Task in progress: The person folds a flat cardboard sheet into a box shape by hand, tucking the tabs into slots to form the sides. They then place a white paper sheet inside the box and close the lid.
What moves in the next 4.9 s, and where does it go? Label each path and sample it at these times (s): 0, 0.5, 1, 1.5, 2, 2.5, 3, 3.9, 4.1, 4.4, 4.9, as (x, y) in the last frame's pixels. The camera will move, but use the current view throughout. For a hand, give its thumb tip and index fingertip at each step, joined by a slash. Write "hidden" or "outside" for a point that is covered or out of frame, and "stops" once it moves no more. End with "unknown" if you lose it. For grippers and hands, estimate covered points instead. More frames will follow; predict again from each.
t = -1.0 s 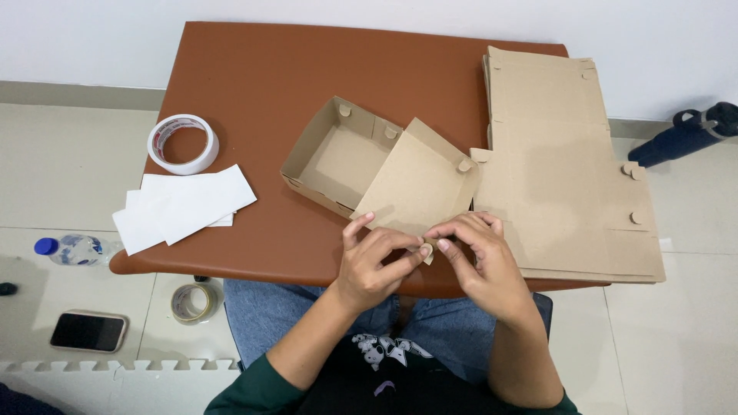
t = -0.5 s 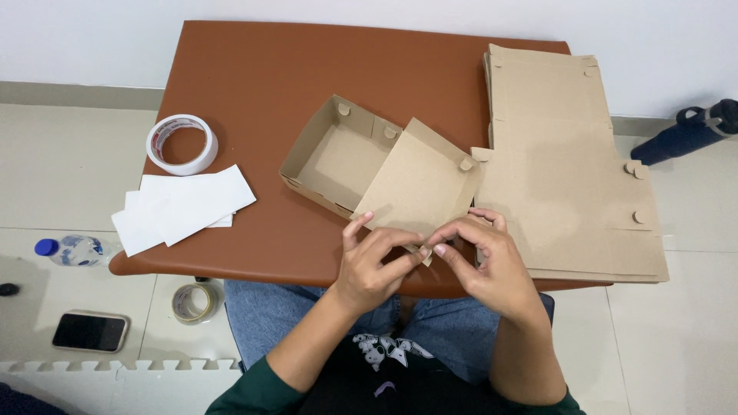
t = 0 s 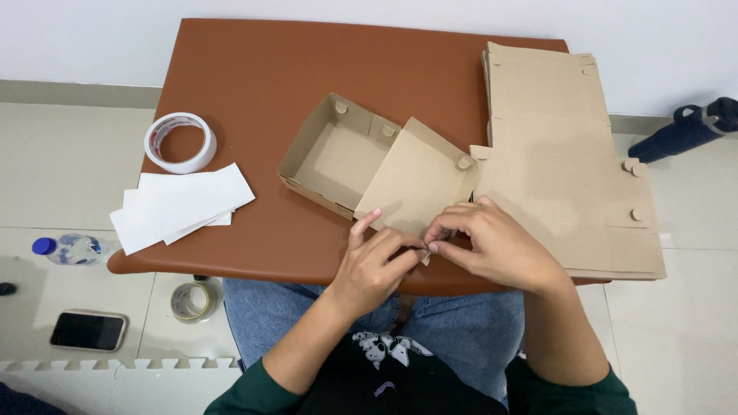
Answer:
brown cardboard box with hinged lid: (379, 172) (384, 171) (372, 172) (387, 168) (366, 160) (368, 149) stops
white paper sheet: (202, 202) (202, 202) (202, 202) (202, 202) (202, 202) (202, 202) (202, 200) (194, 194) (176, 200) (313, 189) (368, 171)
left hand: (422, 252)/(421, 258) (426, 252)/(422, 246) (423, 242)/(414, 243) (323, 264)/(315, 227) (379, 249)/(369, 248) (306, 231)/(321, 229) (207, 231)/(189, 200) (180, 207)/(185, 203) (147, 218)/(162, 211) (264, 186)/(282, 183) (335, 157)/(340, 160)
right hand: (432, 245)/(430, 246) (437, 238)/(431, 239) (430, 252)/(422, 238) (479, 191)/(471, 200) (384, 259)/(377, 221) (389, 241)/(384, 234) (248, 235)/(229, 216) (235, 201)/(223, 191) (217, 206)/(207, 205) (365, 192)/(356, 190) (403, 166)/(394, 167)

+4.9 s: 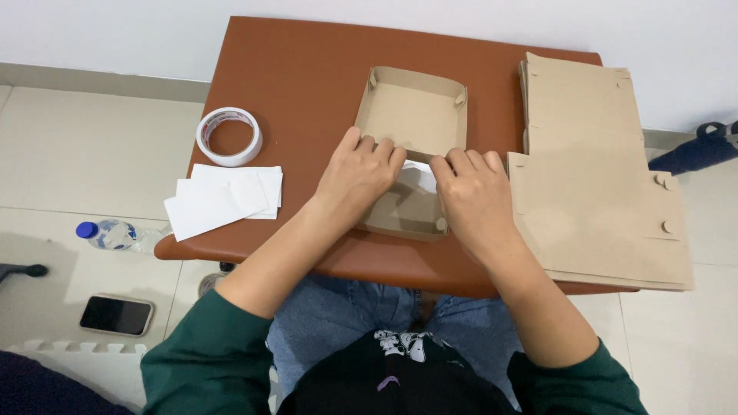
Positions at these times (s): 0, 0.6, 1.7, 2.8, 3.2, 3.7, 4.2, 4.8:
brown cardboard box with hinged lid: (411, 150) (411, 150) (407, 154) (403, 190) (403, 190) (402, 187) (402, 189) (342, 117)
white paper sheet: (411, 173) (397, 187) (393, 198) hidden hidden hidden hidden hidden
left hand: (379, 158)/(385, 161) (359, 187)/(371, 182) (361, 121)/(356, 115) (336, 224)/(356, 187) (352, 225)/(359, 200) (355, 227)/(360, 206) (367, 225)/(360, 207) (297, 148)/(293, 145)
right hand: (447, 169)/(439, 170) (431, 197)/(428, 201) (467, 138)/(471, 132) (477, 230)/(454, 196) (451, 237)/(445, 209) (450, 231)/(445, 209) (441, 231)/(441, 214) (382, 153)/(377, 139)

